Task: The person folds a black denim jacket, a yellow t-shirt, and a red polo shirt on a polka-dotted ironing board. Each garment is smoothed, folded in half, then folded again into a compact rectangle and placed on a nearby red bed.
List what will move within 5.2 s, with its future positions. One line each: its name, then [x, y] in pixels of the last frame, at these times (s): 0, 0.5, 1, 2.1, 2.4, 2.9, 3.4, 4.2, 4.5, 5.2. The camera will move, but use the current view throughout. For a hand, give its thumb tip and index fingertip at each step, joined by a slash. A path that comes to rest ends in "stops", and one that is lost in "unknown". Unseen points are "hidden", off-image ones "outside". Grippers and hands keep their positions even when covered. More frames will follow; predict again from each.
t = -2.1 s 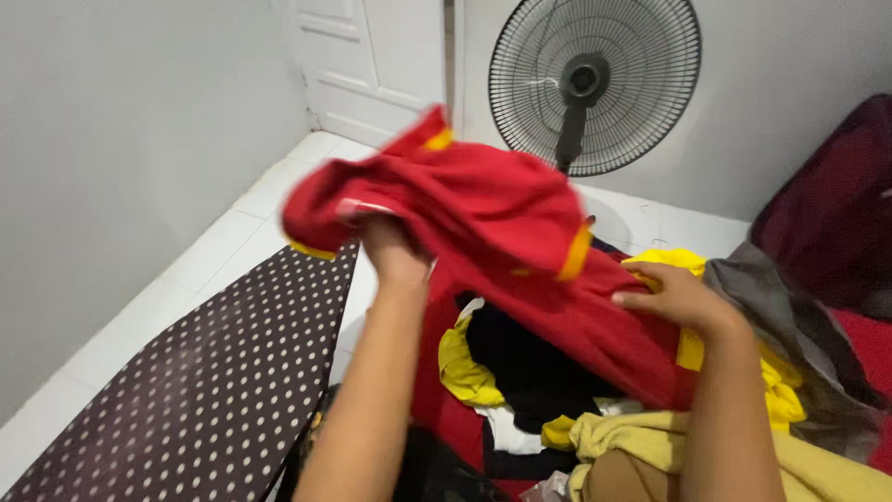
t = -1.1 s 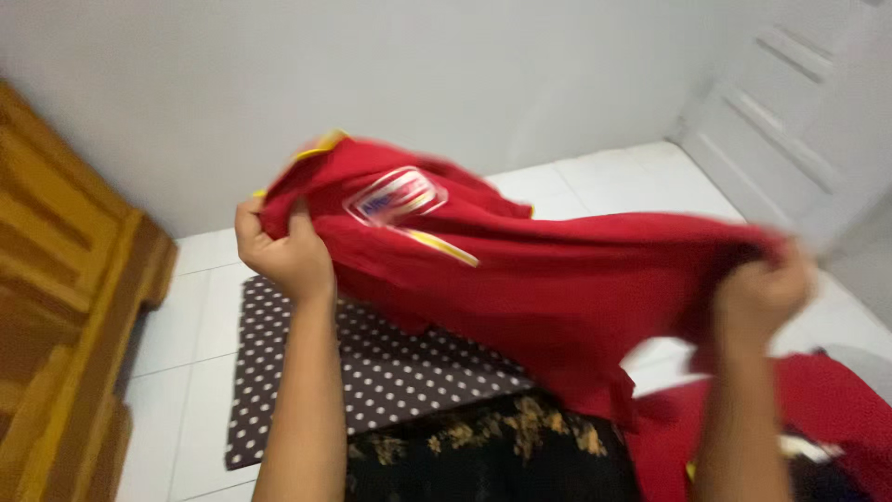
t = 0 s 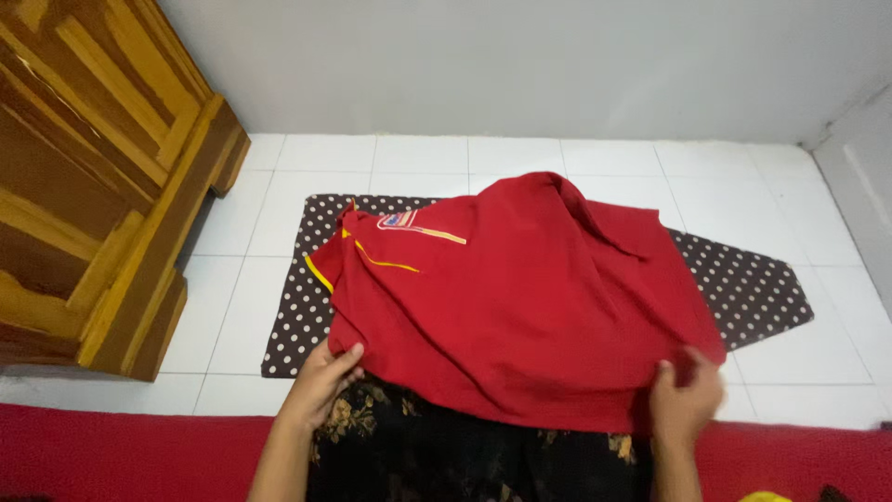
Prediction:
red polo shirt with yellow trim: [527, 304] [526, 292] [527, 74] [506, 270] [502, 295] [538, 306] [525, 296] [510, 300] [515, 308] [511, 299]
left hand: [367, 344]/[362, 331] [359, 269]/[370, 259] [271, 17]/[283, 9] [288, 266]/[282, 251] [298, 327]/[285, 321] [347, 340]/[324, 316] [336, 287]/[326, 271] [360, 216]/[348, 203] [343, 202]/[326, 207] [426, 210]/[424, 208]
right hand: [667, 364]/[688, 352] [707, 370]/[702, 348] [826, 84]/[789, 66] [740, 325]/[746, 303] [724, 331]/[726, 338] [775, 342]/[797, 343] [533, 273]/[546, 255] [606, 251]/[607, 243] [686, 235]/[711, 247] [549, 214]/[550, 213]

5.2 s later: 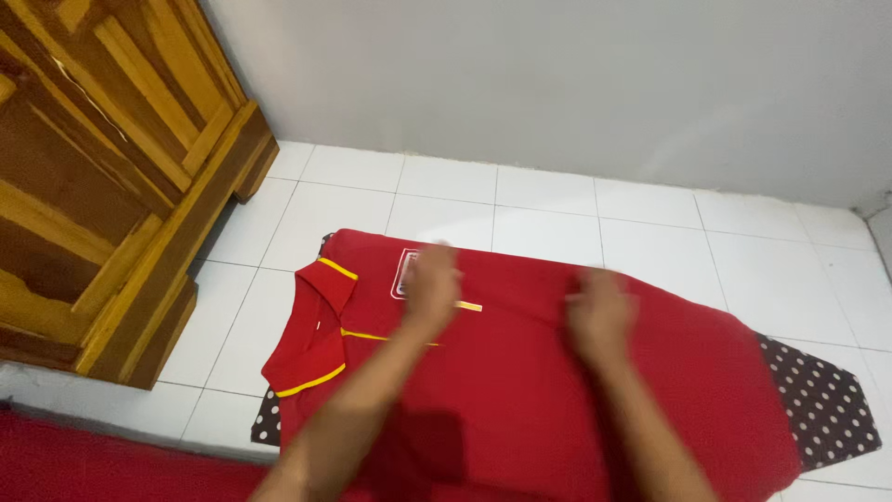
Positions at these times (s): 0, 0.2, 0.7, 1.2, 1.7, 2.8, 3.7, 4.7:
red polo shirt with yellow trim: [530, 383] [526, 388] [517, 388] [518, 392] [532, 387] [526, 411] [523, 403] [523, 397]
left hand: [448, 269]/[446, 265] [492, 308]/[482, 279] [446, 364]/[428, 320] [287, 438]/[243, 430] [272, 427]/[284, 436] [283, 374]/[250, 369] [541, 353]/[529, 311] [559, 357]/[552, 316]
right hand: [585, 294]/[585, 291] [491, 326]/[497, 289] [720, 376]/[754, 362] [748, 485]/[776, 482] [773, 483]/[769, 464] [761, 431]/[798, 452] [727, 336]/[747, 339] [617, 285]/[612, 287]

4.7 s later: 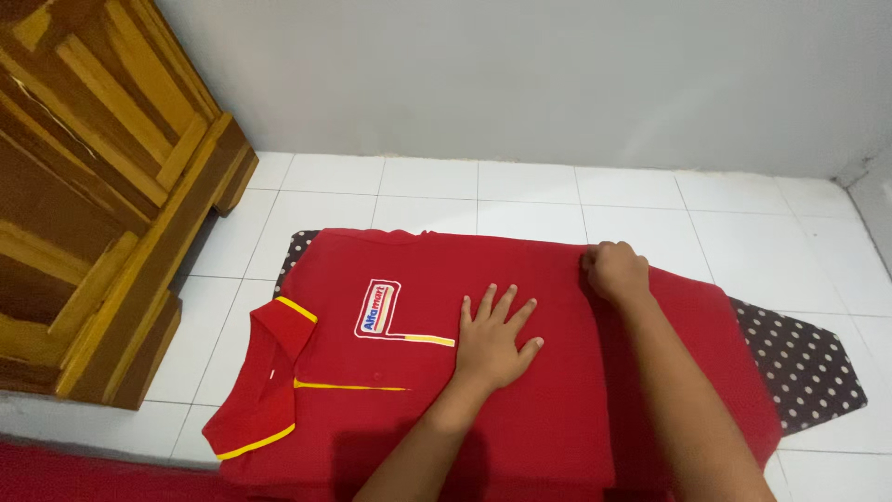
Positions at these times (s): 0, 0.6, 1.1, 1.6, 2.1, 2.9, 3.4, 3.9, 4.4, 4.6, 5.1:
red polo shirt with yellow trim: [509, 383] [518, 379] [513, 379] [516, 387] [516, 396] [523, 222] [540, 182] [527, 286] [507, 323] [509, 330] [503, 338]
left hand: [540, 341]/[530, 301] [496, 310]/[481, 275] [317, 268]/[308, 255] [297, 263]/[291, 261] [231, 273]/[222, 256] [240, 80]/[233, 87] [229, 115]/[212, 114] [246, 264]/[229, 256] [275, 359]/[267, 359] [251, 360]/[245, 360] [284, 390]/[266, 371]
right hand: [595, 265]/[591, 267] [543, 307]/[553, 274] [717, 315]/[758, 314] [740, 301]/[743, 307] [821, 301]/[804, 306] [833, 153]/[829, 142] [863, 208]/[850, 198] [825, 330]/[806, 331] [763, 400]/[757, 412] [784, 411]/[773, 422] [775, 409]/[785, 412]

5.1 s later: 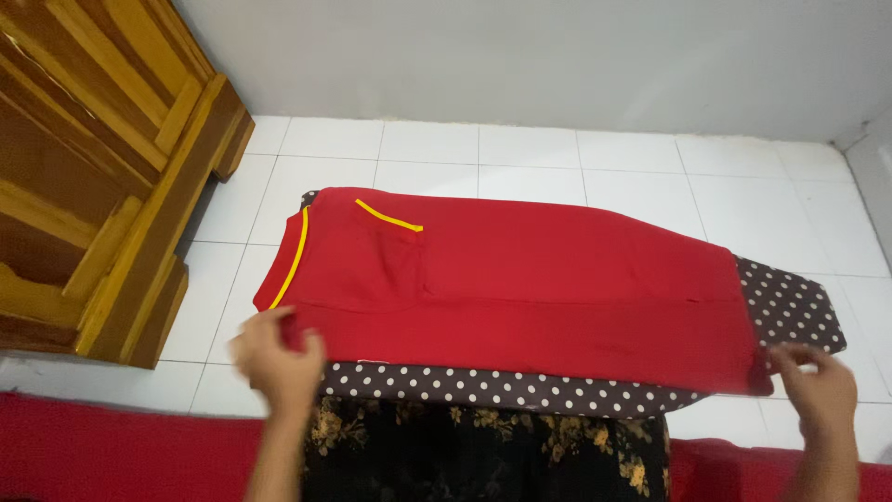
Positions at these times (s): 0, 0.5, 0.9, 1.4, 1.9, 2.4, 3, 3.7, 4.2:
red polo shirt with yellow trim: [516, 286] [505, 286] [502, 285] [508, 288] [508, 288] [508, 288] [502, 293] [482, 291] [502, 298]
left hand: [308, 334]/[291, 315] [491, 317]/[489, 300] [489, 318]/[487, 301] [491, 325]/[489, 320] [492, 354]/[486, 311] [465, 360]/[453, 317] [317, 343]/[311, 321] [314, 342]/[302, 314] [303, 335]/[299, 332]
right hand: [770, 351]/[779, 354] [727, 281]/[733, 291] [727, 281]/[734, 288] [645, 288]/[642, 285] [650, 346]/[666, 313] [500, 331]/[501, 303] [410, 224]/[409, 223] [371, 225]/[372, 223] [440, 335]/[421, 332]

